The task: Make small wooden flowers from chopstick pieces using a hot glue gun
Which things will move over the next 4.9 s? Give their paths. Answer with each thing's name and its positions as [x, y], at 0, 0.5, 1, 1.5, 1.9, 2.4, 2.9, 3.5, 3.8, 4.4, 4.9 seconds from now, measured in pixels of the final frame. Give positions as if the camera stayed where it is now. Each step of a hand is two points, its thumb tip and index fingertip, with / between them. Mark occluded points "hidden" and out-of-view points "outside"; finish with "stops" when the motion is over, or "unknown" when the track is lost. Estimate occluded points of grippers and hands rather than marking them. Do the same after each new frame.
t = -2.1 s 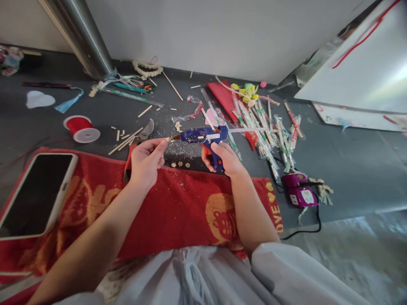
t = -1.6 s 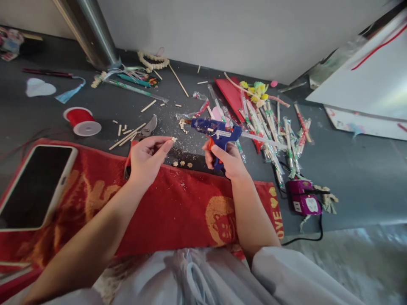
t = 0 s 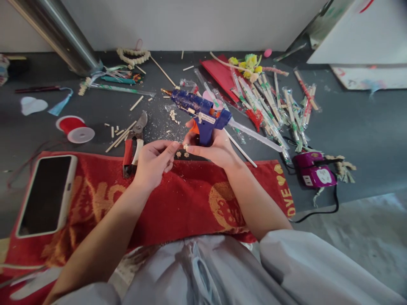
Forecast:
blue hot glue gun: [201, 110] [200, 111] [215, 104] [200, 115] [224, 98] [199, 112] [230, 99] [210, 111] [208, 113] [197, 112] [195, 113]
small wooden flower cluster: [186, 147] [185, 150] [183, 146] [184, 150] [180, 144] [185, 151] [160, 131] [155, 128] [162, 131] [184, 146] [184, 147]
left hand: [185, 143]/[178, 152] [189, 150]/[181, 155] [185, 146]/[181, 149] [192, 150]/[180, 155] [183, 146]/[182, 146] [188, 154]/[183, 153] [161, 123]/[163, 135] [157, 120]/[161, 131] [163, 128]/[165, 134] [182, 150]/[185, 142] [181, 150]/[185, 142]
right hand: [183, 149]/[187, 127] [184, 150]/[187, 129] [186, 140]/[196, 123] [177, 149]/[186, 134] [193, 130]/[203, 121] [185, 148]/[188, 133] [209, 122]/[214, 117] [203, 127]/[201, 132] [194, 136]/[197, 135] [178, 150]/[186, 132] [181, 146]/[184, 133]

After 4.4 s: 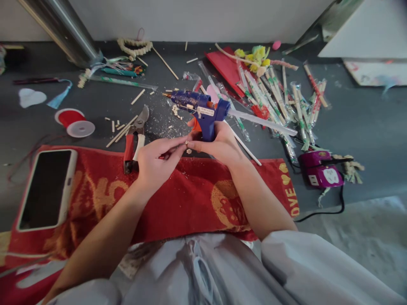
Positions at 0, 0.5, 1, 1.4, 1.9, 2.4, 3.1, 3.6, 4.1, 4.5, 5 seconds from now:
blue hot glue gun: [202, 106] [199, 107] [209, 102] [208, 103] [207, 104] [208, 102] [211, 100] [198, 115] [196, 118] stops
small wooden flower cluster: [186, 142] [187, 143] [188, 147] [187, 144] [185, 143] [186, 139] [172, 131] [150, 121] [153, 123] [154, 125] [156, 125]
left hand: [184, 146]/[188, 138] [183, 146]/[187, 138] [185, 145]/[185, 148] [181, 145]/[185, 145] [180, 144]/[182, 145] [183, 142]/[180, 146] [171, 133]/[173, 135] [150, 120]/[153, 125] [154, 122]/[153, 129] [154, 125]/[155, 131] [154, 126]/[156, 130]
right hand: [181, 146]/[189, 127] [184, 142]/[187, 129] [181, 149]/[190, 124] [182, 145]/[190, 124] [182, 143]/[188, 124] [183, 140]/[188, 123] [194, 127]/[193, 122] [195, 135]/[194, 138] [193, 138]/[194, 144] [194, 138]/[199, 145] [197, 138]/[202, 146]

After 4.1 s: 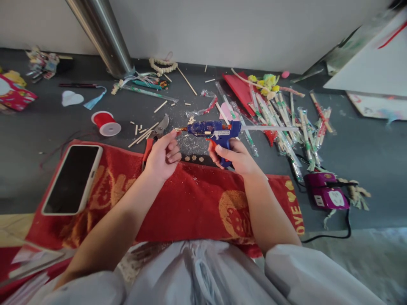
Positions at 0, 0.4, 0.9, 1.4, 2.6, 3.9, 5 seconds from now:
blue hot glue gun: [216, 130] [218, 131] [220, 131] [221, 131] [222, 131] [236, 122] hidden
right hand: [213, 147]/[210, 152] [214, 147]/[214, 154] [216, 147]/[217, 155] [216, 148]/[218, 155] [218, 148]/[217, 154] [224, 137]/[225, 137] [212, 129]/[210, 132]

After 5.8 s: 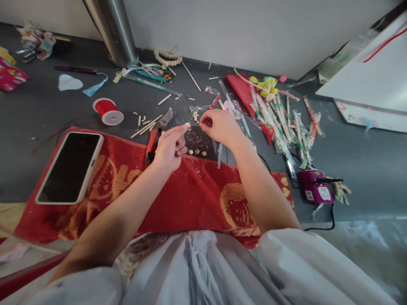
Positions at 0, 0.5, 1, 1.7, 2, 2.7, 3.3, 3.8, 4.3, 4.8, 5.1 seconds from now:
small wooden flower cluster: [188, 125] [204, 134] [207, 136] [207, 135] [207, 135] [208, 136] stops
tiny cut chopstick piece: [200, 125] [212, 136] [212, 139] [209, 139] [210, 140] [211, 140] [211, 140] [211, 140] [211, 139] [212, 139] [215, 135]
left hand: [187, 126]/[189, 128] [206, 137]/[201, 138] [207, 138]/[204, 140] [207, 135]/[205, 136] [208, 136]/[206, 136] [209, 137]/[205, 139] [213, 139]/[205, 144] [212, 139]/[204, 145] stops
right hand: [203, 125]/[201, 126] [210, 140]/[211, 135] [211, 141]/[212, 138] [212, 143]/[208, 138] [212, 142]/[211, 136] [213, 142]/[213, 137] [213, 141]/[216, 139] [212, 141]/[215, 139] [211, 140]/[212, 143] [212, 139]/[212, 142] [219, 135]/[212, 137]

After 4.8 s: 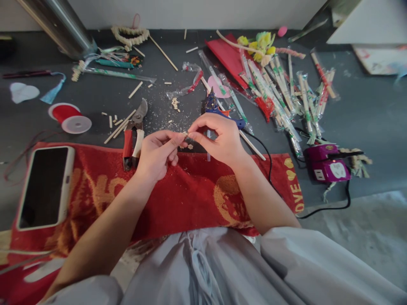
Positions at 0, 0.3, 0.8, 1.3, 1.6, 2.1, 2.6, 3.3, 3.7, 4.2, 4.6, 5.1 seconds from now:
tiny cut chopstick piece: [188, 132] [192, 127] [196, 124] [197, 125] [199, 126] [193, 127] [204, 134] [216, 130] [214, 130] [214, 127] [211, 128] [208, 122]
right hand: [188, 133]/[190, 137] [196, 126]/[190, 130] [198, 125]/[193, 129] [199, 126]/[198, 132] [202, 123]/[202, 133] [195, 126]/[193, 131] [202, 136]/[207, 123] [213, 127]/[217, 119] [210, 123]/[220, 118] [212, 126]/[217, 118] [207, 126]/[218, 116] [203, 119]/[215, 113]

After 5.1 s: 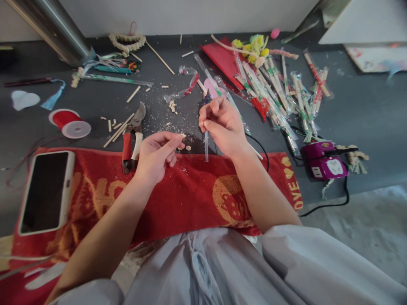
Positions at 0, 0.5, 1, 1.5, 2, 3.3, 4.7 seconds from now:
tiny cut chopstick piece: [204, 124] [190, 128] [186, 136] [186, 139] [185, 136] hidden hidden
right hand: [199, 121]/[211, 115] [190, 131]/[196, 126] [183, 138]/[190, 141] [183, 142]/[190, 144] [184, 138]/[188, 139] [182, 137]/[186, 140] [182, 141]/[180, 138]

